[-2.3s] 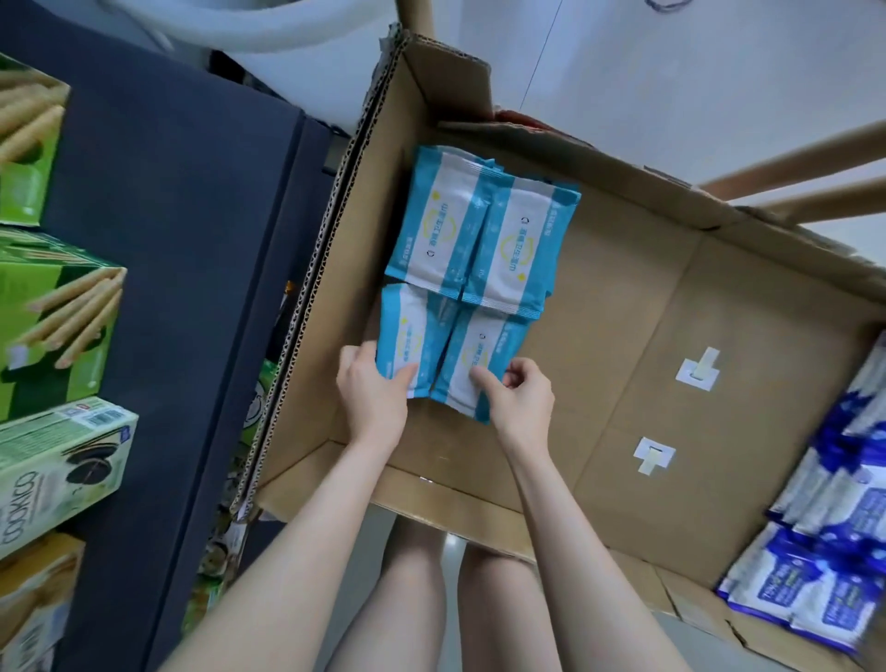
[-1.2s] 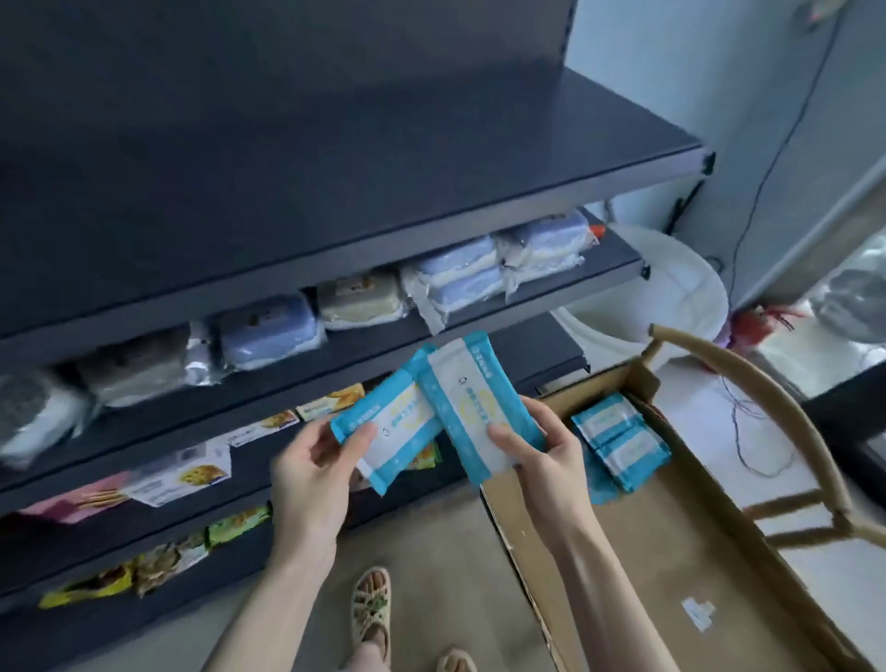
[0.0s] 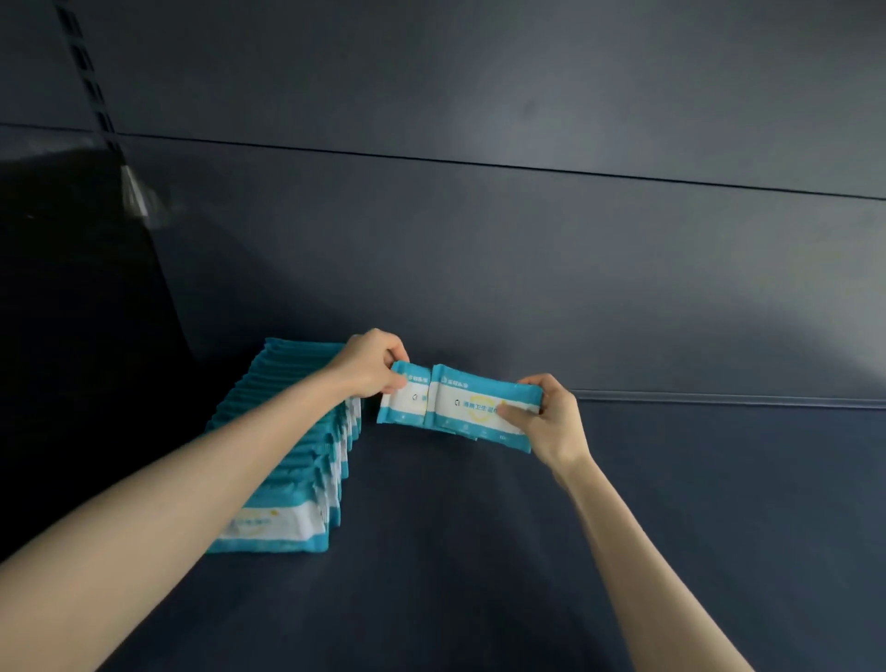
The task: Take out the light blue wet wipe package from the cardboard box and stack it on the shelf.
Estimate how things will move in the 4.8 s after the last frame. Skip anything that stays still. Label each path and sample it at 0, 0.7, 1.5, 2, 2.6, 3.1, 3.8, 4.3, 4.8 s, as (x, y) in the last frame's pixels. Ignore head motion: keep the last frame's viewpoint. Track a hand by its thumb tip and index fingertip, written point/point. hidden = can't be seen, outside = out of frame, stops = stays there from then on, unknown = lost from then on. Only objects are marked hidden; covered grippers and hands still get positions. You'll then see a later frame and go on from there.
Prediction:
light blue wet wipe pack: (485, 407) (435, 375) (450, 385) stops
left hand: (400, 384)/(404, 370) (413, 362)/(401, 345) (444, 339)/(442, 316) outside/(746, 596) outside outside outside outside outside
right hand: (499, 406)/(515, 390) (454, 369)/(473, 342) (509, 360)/(521, 345) outside/(861, 671) outside outside outside outside outside

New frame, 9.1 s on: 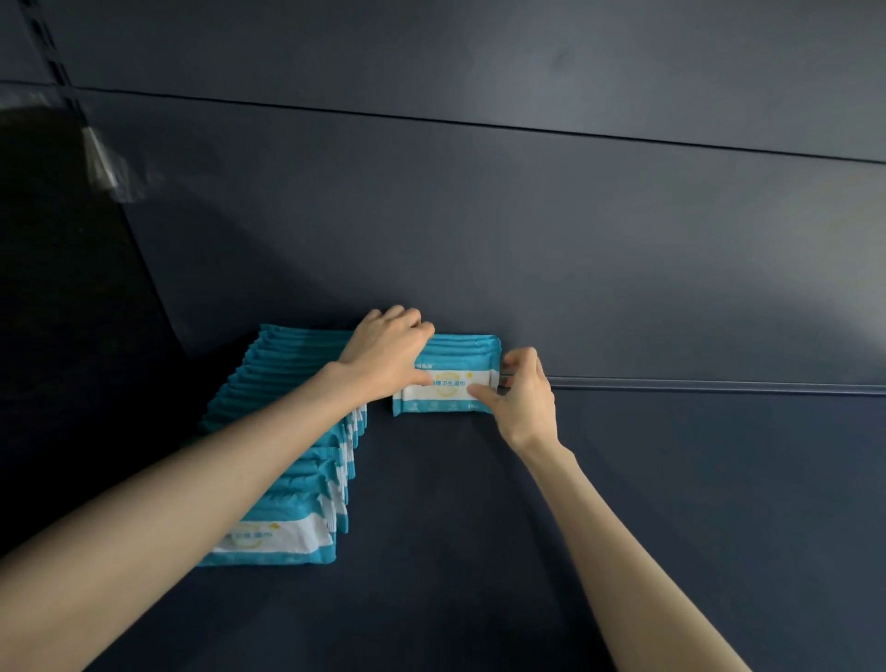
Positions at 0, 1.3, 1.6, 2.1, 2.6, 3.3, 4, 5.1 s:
light blue wet wipe pack: (446, 384) (527, 466) stops
left hand: (441, 373)/(427, 329) outside outside outside outside outside outside outside
right hand: (470, 384)/(501, 365) outside outside outside outside outside outside outside

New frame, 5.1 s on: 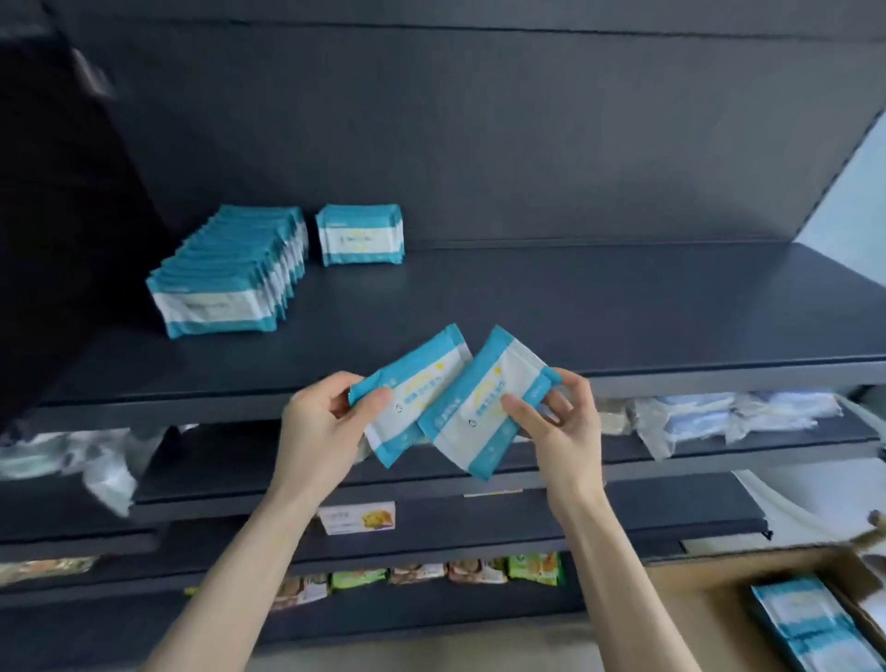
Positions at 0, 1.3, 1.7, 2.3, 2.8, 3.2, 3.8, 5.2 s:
light blue wet wipe pack: (487, 403) (358, 253) (358, 254) (358, 253) (346, 242) stops
left hand: (387, 390)/(385, 394) (332, 225)/(326, 213) (332, 229)/(323, 210) (332, 219)/(327, 197) (384, 219)/(387, 197) (574, 422)/(582, 393) (782, 662)/(800, 627) (790, 604)/(767, 568)
right hand: (509, 394)/(537, 374) (369, 246)/(389, 246) (366, 242)/(390, 225) (366, 239)/(389, 214) (431, 221)/(451, 205) (620, 451)/(640, 425) outside (828, 641)/(856, 667)

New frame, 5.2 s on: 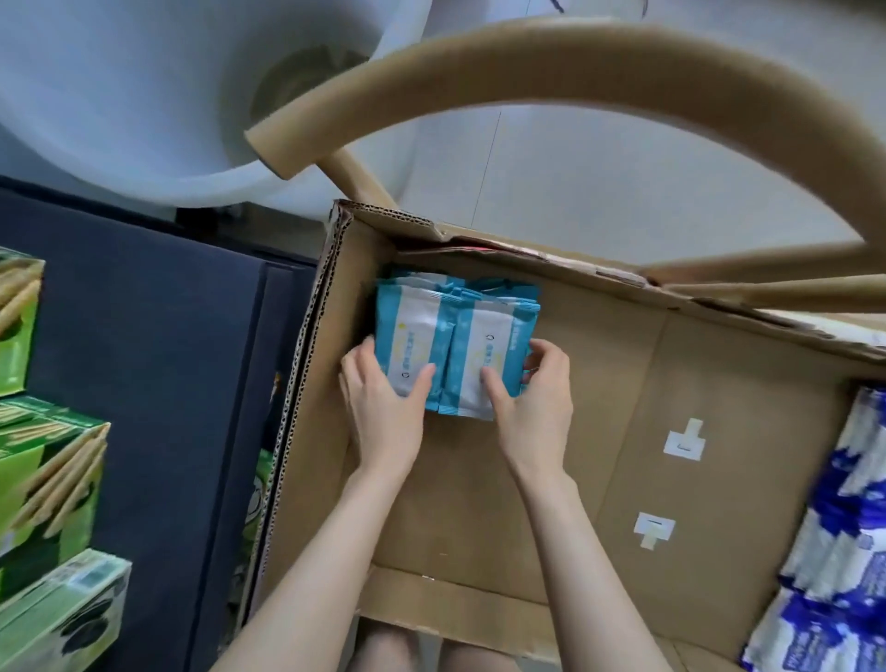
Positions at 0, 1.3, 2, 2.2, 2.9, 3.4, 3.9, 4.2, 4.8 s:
light blue wet wipe pack: (489, 356) outside hidden hidden hidden hidden hidden hidden hidden

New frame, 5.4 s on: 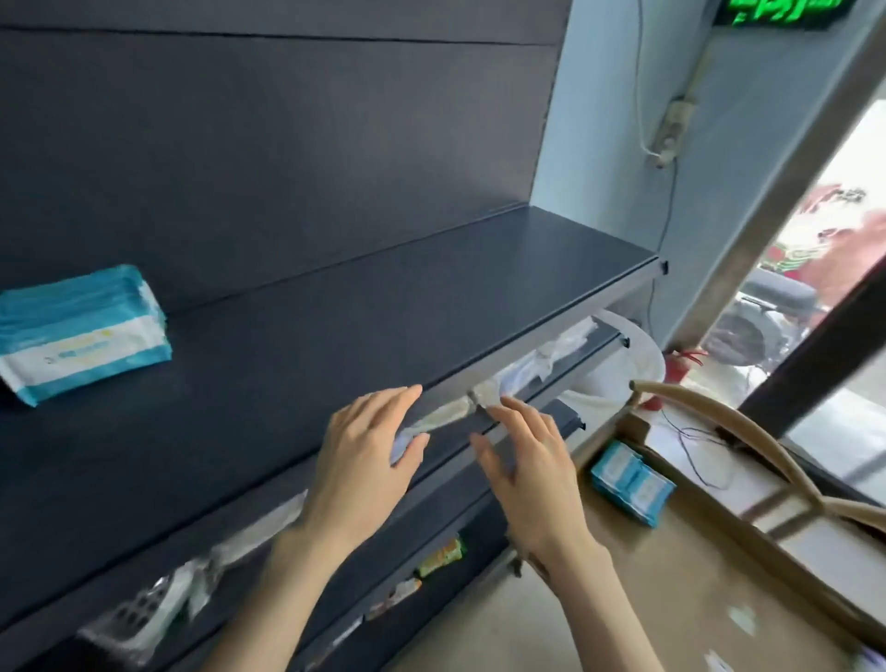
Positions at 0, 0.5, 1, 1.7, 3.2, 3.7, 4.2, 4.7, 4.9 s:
light blue wet wipe pack: (616, 466) (616, 466) (616, 466) (616, 466) (629, 487) (606, 487) (413, 452) (126, 426) (94, 388)
light blue wet wipe pack: (648, 492) (648, 492) (648, 492) (648, 492) (675, 520) (654, 507) (476, 436) (243, 405) (203, 377)
left hand: (427, 432)/(420, 392) (662, 605)/(655, 558) (670, 483)/(670, 465) (642, 478)/(626, 461) (623, 486)/(619, 483) (599, 489)/(600, 487) (396, 457)/(399, 453) (93, 421)/(73, 426) (70, 380)/(38, 382)
right hand: (475, 435)/(481, 404) (718, 623)/(722, 599) (715, 512)/(722, 506) (672, 498)/(683, 502) (686, 518)/(681, 519) (670, 505)/(666, 504) (497, 439)/(509, 396) (258, 377)/(276, 379) (216, 355)/(235, 351)

